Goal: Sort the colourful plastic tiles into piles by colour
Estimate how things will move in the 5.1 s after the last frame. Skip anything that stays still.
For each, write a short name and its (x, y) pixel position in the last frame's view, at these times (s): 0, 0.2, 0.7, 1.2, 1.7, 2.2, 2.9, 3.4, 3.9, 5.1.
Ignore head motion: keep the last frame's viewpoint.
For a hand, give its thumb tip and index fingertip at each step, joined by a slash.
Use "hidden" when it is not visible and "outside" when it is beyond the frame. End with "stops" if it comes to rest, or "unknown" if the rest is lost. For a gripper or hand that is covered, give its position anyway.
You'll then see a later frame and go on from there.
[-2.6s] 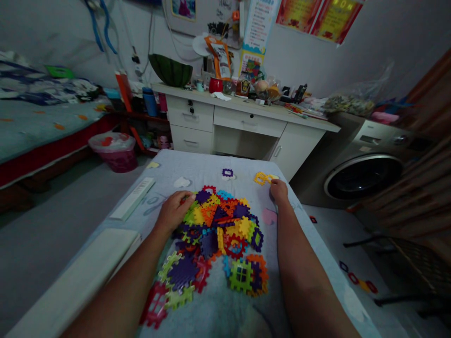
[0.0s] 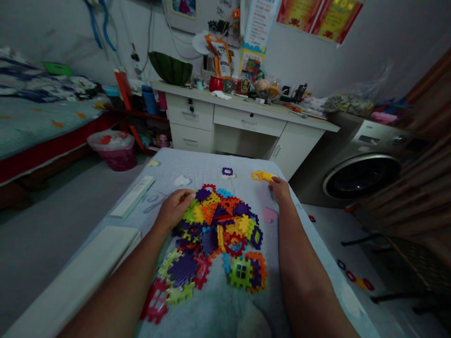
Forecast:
small solid purple tile: (241, 208) (241, 208) (241, 209) (244, 200) (230, 171) (222, 170) stops
purple triangle frame tile: hidden hidden hidden hidden hidden hidden (233, 200) (234, 182) (236, 166) (231, 173)
right hand: (268, 182)/(268, 179) (264, 181)/(263, 179) (246, 205)/(243, 201) (249, 197)/(246, 194) (236, 174)/(236, 172) (228, 177)/(224, 177) (237, 196)/(236, 195) (244, 183)/(246, 179) (243, 169)/(243, 168) (214, 191)/(206, 187)

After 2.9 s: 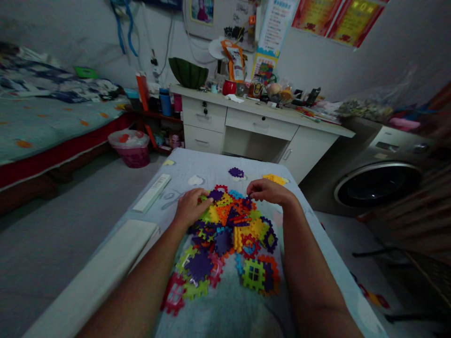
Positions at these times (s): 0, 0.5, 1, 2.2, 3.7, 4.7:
purple triangle frame tile: (248, 202) (249, 185) (248, 168) (244, 174) stops
solid purple square tile: (216, 195) (216, 195) (216, 195) (216, 195) (217, 188) (230, 173)
left hand: (211, 199)/(209, 197) (211, 199)/(209, 197) (210, 200)/(208, 197) (204, 198)/(208, 192) (200, 202)/(205, 186) (200, 202)/(208, 193)
right hand: (251, 198)/(249, 197) (257, 185)/(259, 182) (255, 172)/(254, 170) (226, 192)/(219, 187) (221, 183)/(222, 180) (248, 177)/(245, 176)

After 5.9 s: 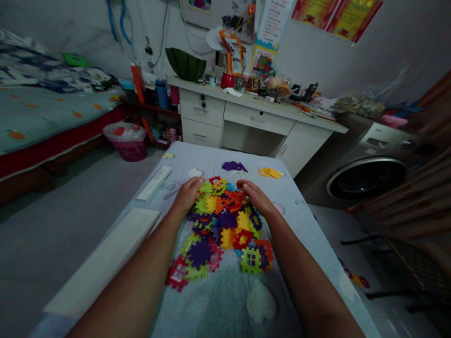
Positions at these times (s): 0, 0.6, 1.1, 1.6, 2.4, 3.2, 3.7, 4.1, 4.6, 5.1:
purple square frame tile: (255, 219) (254, 211) (244, 178) (236, 165) (236, 166) (236, 166) hidden hidden hidden hidden
purple ring-shaped frame tile: (261, 221) (261, 221) (261, 221) (261, 221) (261, 219) (249, 190) (237, 168) (234, 165) stops
left hand: (202, 181)/(206, 182) (204, 182)/(207, 184) (205, 183)/(207, 185) (205, 184)/(207, 185) (207, 189)/(207, 186) (205, 182)/(207, 185) (207, 184)/(208, 187) (206, 184)/(208, 186) (205, 183)/(207, 182) (210, 190)/(212, 188)
right hand: (242, 186)/(236, 185) (251, 209)/(251, 206) (250, 179)/(253, 179) (239, 169)/(243, 168) (261, 211)/(257, 208) (255, 190)/(259, 189) (238, 167)/(242, 166) (233, 170)/(235, 165) (223, 185)/(214, 183) (231, 184)/(226, 179)

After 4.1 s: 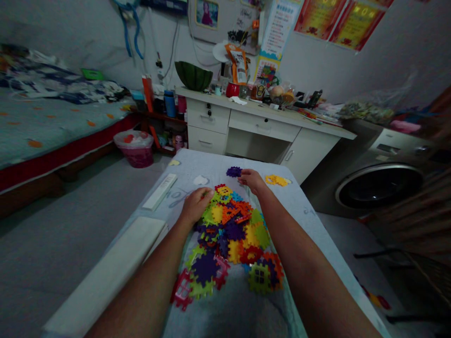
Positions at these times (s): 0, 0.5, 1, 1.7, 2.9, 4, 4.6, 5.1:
solid orange triangle tile: (244, 210) (244, 210) (244, 210) (244, 210) (257, 206) (290, 195) (285, 201) hidden
right hand: (239, 178)/(241, 172) (228, 193)/(219, 191) (237, 192)/(232, 187) (256, 210)/(252, 201) (266, 206)/(268, 202) (295, 198)/(293, 196) (286, 205)/(288, 199) (276, 204)/(275, 199)

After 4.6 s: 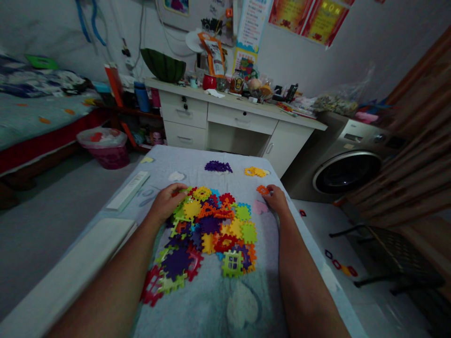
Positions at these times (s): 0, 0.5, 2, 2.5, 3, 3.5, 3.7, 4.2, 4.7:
orange triangle frame tile: (224, 214) (224, 214) (271, 183) (272, 190) stops
right hand: (264, 195)/(265, 189) (253, 194)/(252, 189) (274, 182)/(278, 184) (276, 195)/(275, 196) (276, 197)/(273, 193) (238, 196)/(236, 193) (232, 201)/(229, 193) (232, 199)/(229, 194) (246, 213)/(244, 208)

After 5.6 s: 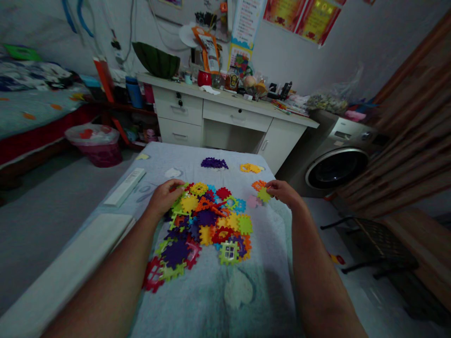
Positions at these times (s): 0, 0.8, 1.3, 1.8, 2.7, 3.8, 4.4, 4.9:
solid lime green square tile: (245, 223) (245, 223) (245, 223) (245, 223) (245, 223) (245, 223) (245, 223) (234, 199)
left hand: (184, 189)/(184, 187) (183, 189)/(183, 187) (182, 188)/(183, 187) (182, 189)/(183, 187) (183, 189)/(183, 187) (185, 187)/(184, 188) (185, 207)/(181, 199) (185, 206)/(182, 199)
right hand: (268, 191)/(265, 190) (255, 182)/(253, 181) (248, 176)/(249, 174) (257, 177)/(259, 172) (257, 186)/(262, 179) (237, 208)/(236, 199) (235, 209)/(231, 206) (240, 202)/(237, 203)

